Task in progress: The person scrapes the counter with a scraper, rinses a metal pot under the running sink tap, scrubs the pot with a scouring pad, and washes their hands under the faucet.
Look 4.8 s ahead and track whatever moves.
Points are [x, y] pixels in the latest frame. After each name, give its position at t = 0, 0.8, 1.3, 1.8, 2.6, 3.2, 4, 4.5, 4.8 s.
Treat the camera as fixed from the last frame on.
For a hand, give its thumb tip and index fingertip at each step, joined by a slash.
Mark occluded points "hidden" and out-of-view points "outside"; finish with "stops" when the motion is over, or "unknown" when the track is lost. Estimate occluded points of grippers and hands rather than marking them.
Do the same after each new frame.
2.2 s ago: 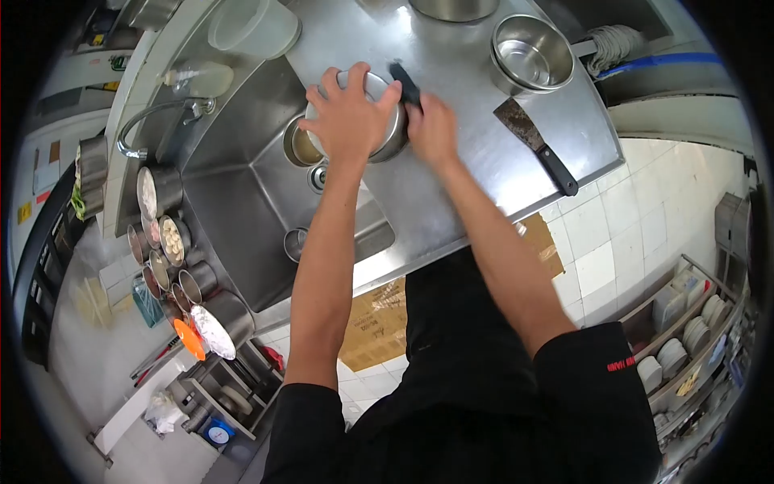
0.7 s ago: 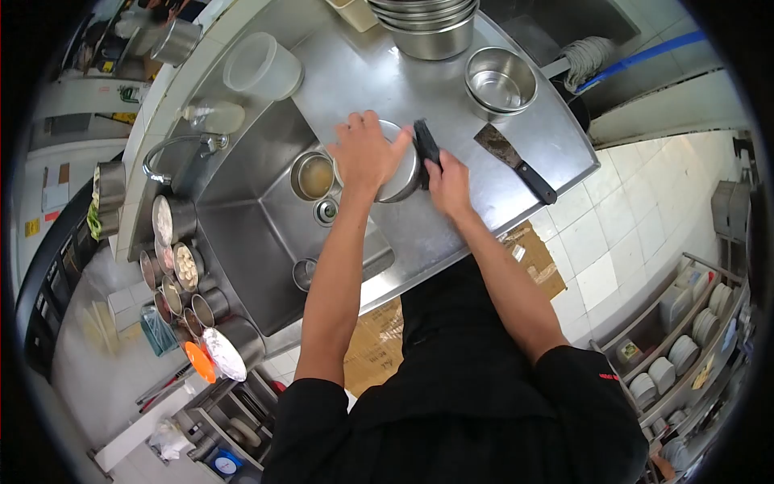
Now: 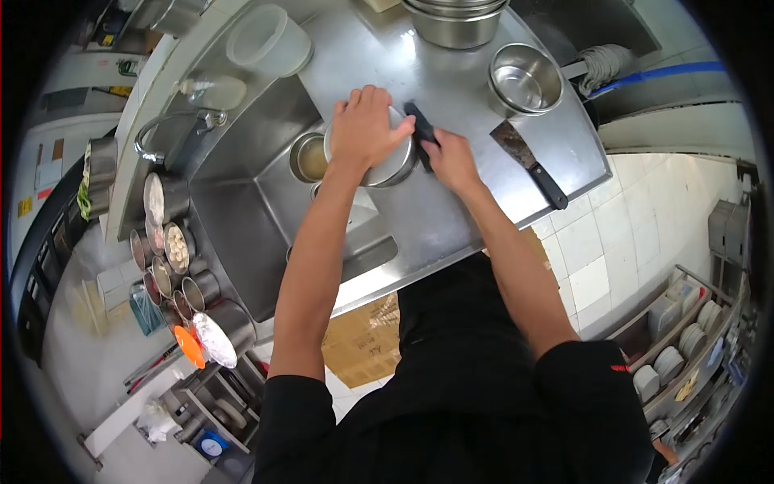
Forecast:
small steel pot: [377, 148] [389, 152] [402, 155] [402, 152] [394, 136] [401, 134] [405, 147] stops
dark scouring pad: [422, 131] [436, 136] [459, 154] [450, 160] [438, 146] [443, 114] [462, 189] [449, 176] [444, 164]
left hand: [407, 120]/[387, 103] [402, 105]/[383, 101] [398, 113]/[393, 100] [429, 135]/[395, 108] [422, 112]/[399, 89] [426, 113]/[410, 91] [435, 138]/[432, 111] [434, 130]/[426, 107] unknown
right hand: [425, 141]/[424, 134] [433, 146]/[442, 139] [453, 166]/[462, 161] [449, 173]/[456, 165] [437, 157]/[438, 155] [437, 131]/[446, 129] [464, 208]/[473, 182] [449, 186]/[452, 170] [446, 174]/[451, 162]

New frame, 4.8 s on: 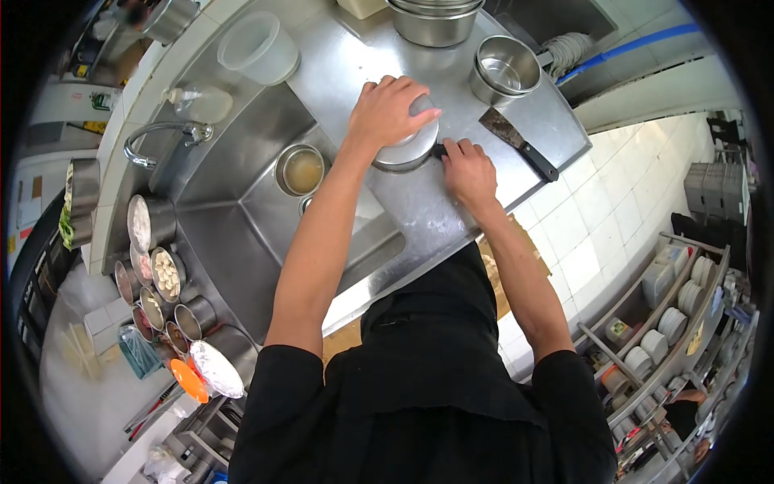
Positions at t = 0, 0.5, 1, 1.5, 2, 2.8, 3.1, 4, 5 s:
small steel pot: [404, 131] [403, 129] [402, 125] [407, 126] [408, 132] [399, 138] [378, 149] [386, 149] [388, 150]
dark scouring pad: [443, 150] [437, 150] [437, 152] [436, 153] hidden hidden [453, 163] [435, 162] [427, 158]
right hand: [445, 160]/[449, 147] [433, 156]/[442, 151] [433, 139]/[436, 137] [433, 162]/[440, 153] [438, 132]/[437, 124] [425, 160]/[426, 151] [450, 166]/[455, 155] [434, 164]/[449, 146] [428, 171]/[435, 156]

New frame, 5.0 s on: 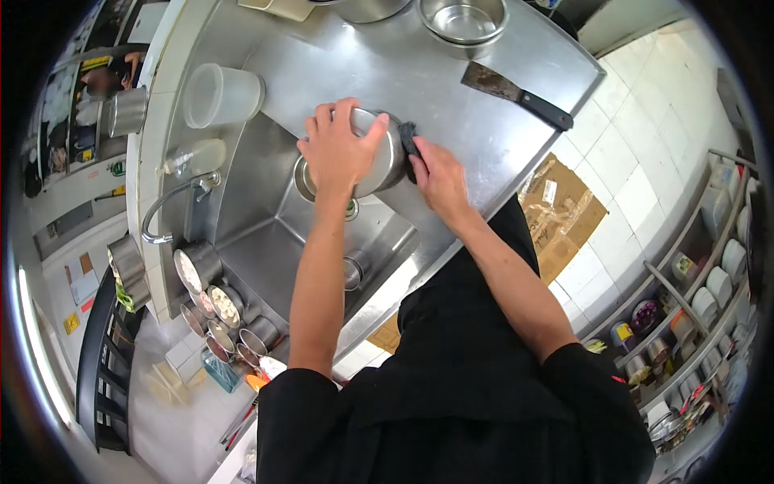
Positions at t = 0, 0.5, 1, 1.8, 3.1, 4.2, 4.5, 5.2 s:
small steel pot: [368, 151] [378, 151] [375, 144] [374, 142] [373, 135] [375, 126] [372, 130] [382, 120]
dark scouring pad: [410, 148] [436, 146] [402, 104] [367, 88] [414, 126] [352, 72] [416, 104] [388, 64]
left hand: [381, 121]/[354, 107] [386, 118]/[356, 104] [388, 114]/[359, 100] [389, 114]/[364, 98] [388, 103]/[353, 88] [400, 140]/[379, 85] [399, 136]/[375, 87] [409, 115]/[384, 76]
right hand: [416, 160]/[419, 142] [435, 161]/[453, 136] [417, 126]/[417, 111] [389, 92]/[380, 85] [417, 144]/[421, 132] [374, 77]/[368, 69] [418, 120]/[415, 110] [407, 81]/[404, 70]

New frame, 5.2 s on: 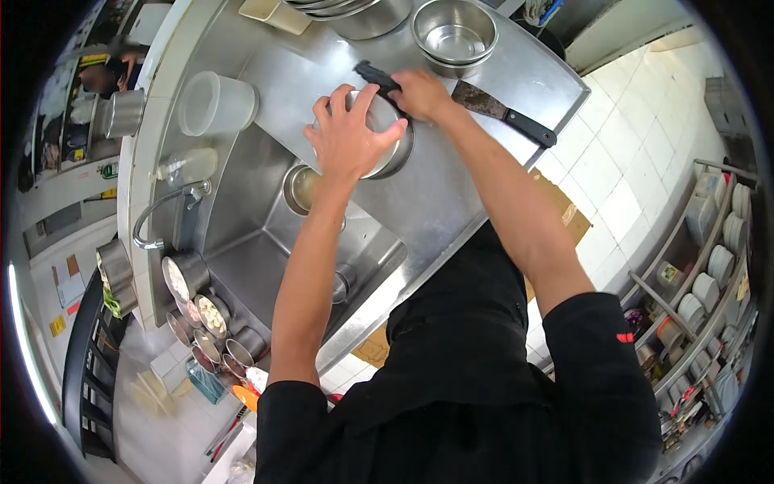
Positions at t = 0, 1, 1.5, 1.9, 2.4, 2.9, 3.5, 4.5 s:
small steel pot: [373, 136] [364, 149] [367, 152] [367, 160] [363, 150] [352, 146] stops
dark scouring pad: [380, 81] [408, 126] [420, 150] [376, 105] [390, 106] [398, 124] [395, 105] [399, 119]
left hand: [399, 132]/[377, 93] [390, 127]/[352, 106] [396, 124]/[359, 108] [389, 129]/[354, 115] [391, 165]/[377, 113] [383, 139]/[353, 99] [389, 144]/[371, 103] [387, 125]/[345, 99]
right hand: [398, 98]/[395, 87] [411, 144]/[416, 137] [416, 173]/[426, 164] [393, 120]/[393, 111] [404, 123]/[403, 112] [400, 153]/[405, 148] [402, 121]/[406, 116] [403, 139]/[408, 131]

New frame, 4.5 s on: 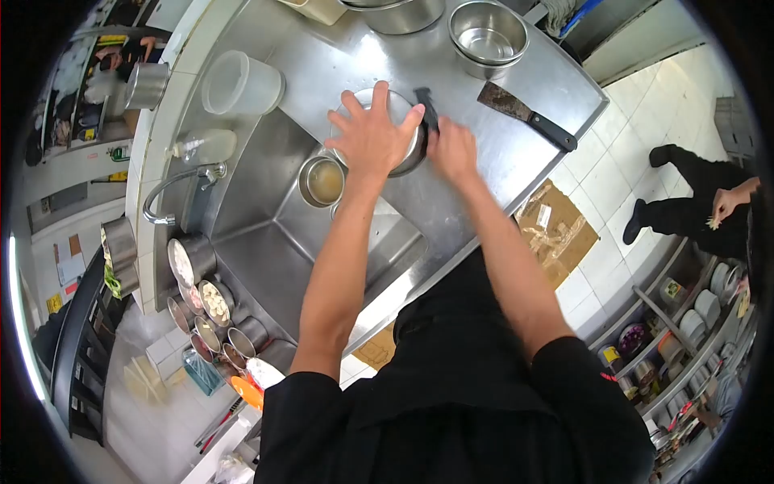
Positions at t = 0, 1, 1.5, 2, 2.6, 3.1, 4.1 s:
small steel pot: [385, 133] [389, 150] [392, 150] [388, 140] stops
dark scouring pad: [428, 114] [399, 103] [431, 126] [432, 139] [391, 79] [412, 89] [430, 114]
left hand: [419, 116]/[379, 87] [418, 133]/[392, 109] [418, 127]/[388, 101] [420, 143]/[399, 104] [415, 132]/[398, 96] [411, 141]/[373, 94] [419, 129]/[382, 90]
right hand: [431, 133]/[435, 126] [417, 119]/[414, 109] [437, 147]/[445, 142] [431, 158]/[438, 151] [404, 94]/[408, 89] [424, 107]/[426, 101] [432, 134]/[438, 131]

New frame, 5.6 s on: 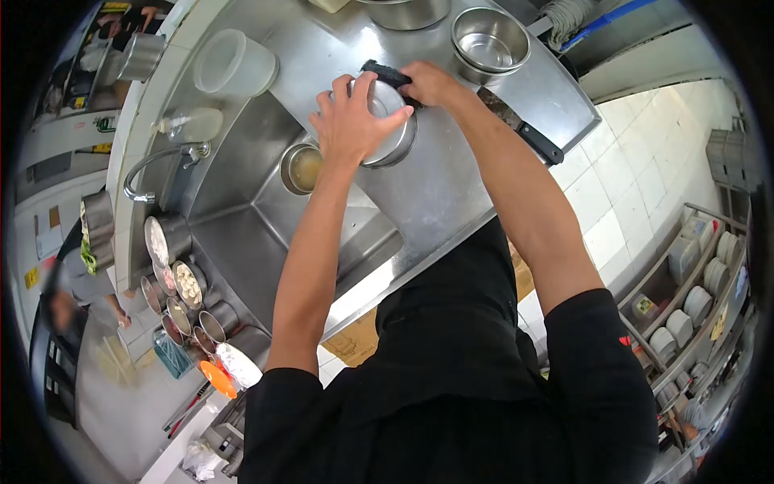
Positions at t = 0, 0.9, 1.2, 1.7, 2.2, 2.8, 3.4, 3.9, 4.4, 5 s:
small steel pot: [376, 123] [379, 131] [378, 126] [378, 124] [374, 120] [377, 121] [376, 120] [376, 117] [374, 125] [402, 165]
dark scouring pad: [387, 75] [416, 94] [408, 87] [414, 88] [418, 96] [404, 76] [418, 102] [425, 112] [418, 98] [429, 113]
left hand: [406, 115]/[371, 79] [412, 127]/[382, 88] [409, 117]/[377, 81] [400, 118]/[347, 84] [404, 116]/[373, 77] [404, 120]/[379, 81] [398, 118]/[381, 81] [400, 108]/[374, 78] [385, 104]/[372, 75] [434, 177]/[407, 109]
right hand: [400, 93]/[403, 86] [418, 114]/[427, 114] [413, 105]/[416, 97] [416, 106]/[423, 100] [420, 122]/[427, 117] [410, 95]/[411, 90] [421, 120]/[425, 113] [419, 130]/[428, 128] [419, 121]/[429, 114] [431, 134]/[439, 123]

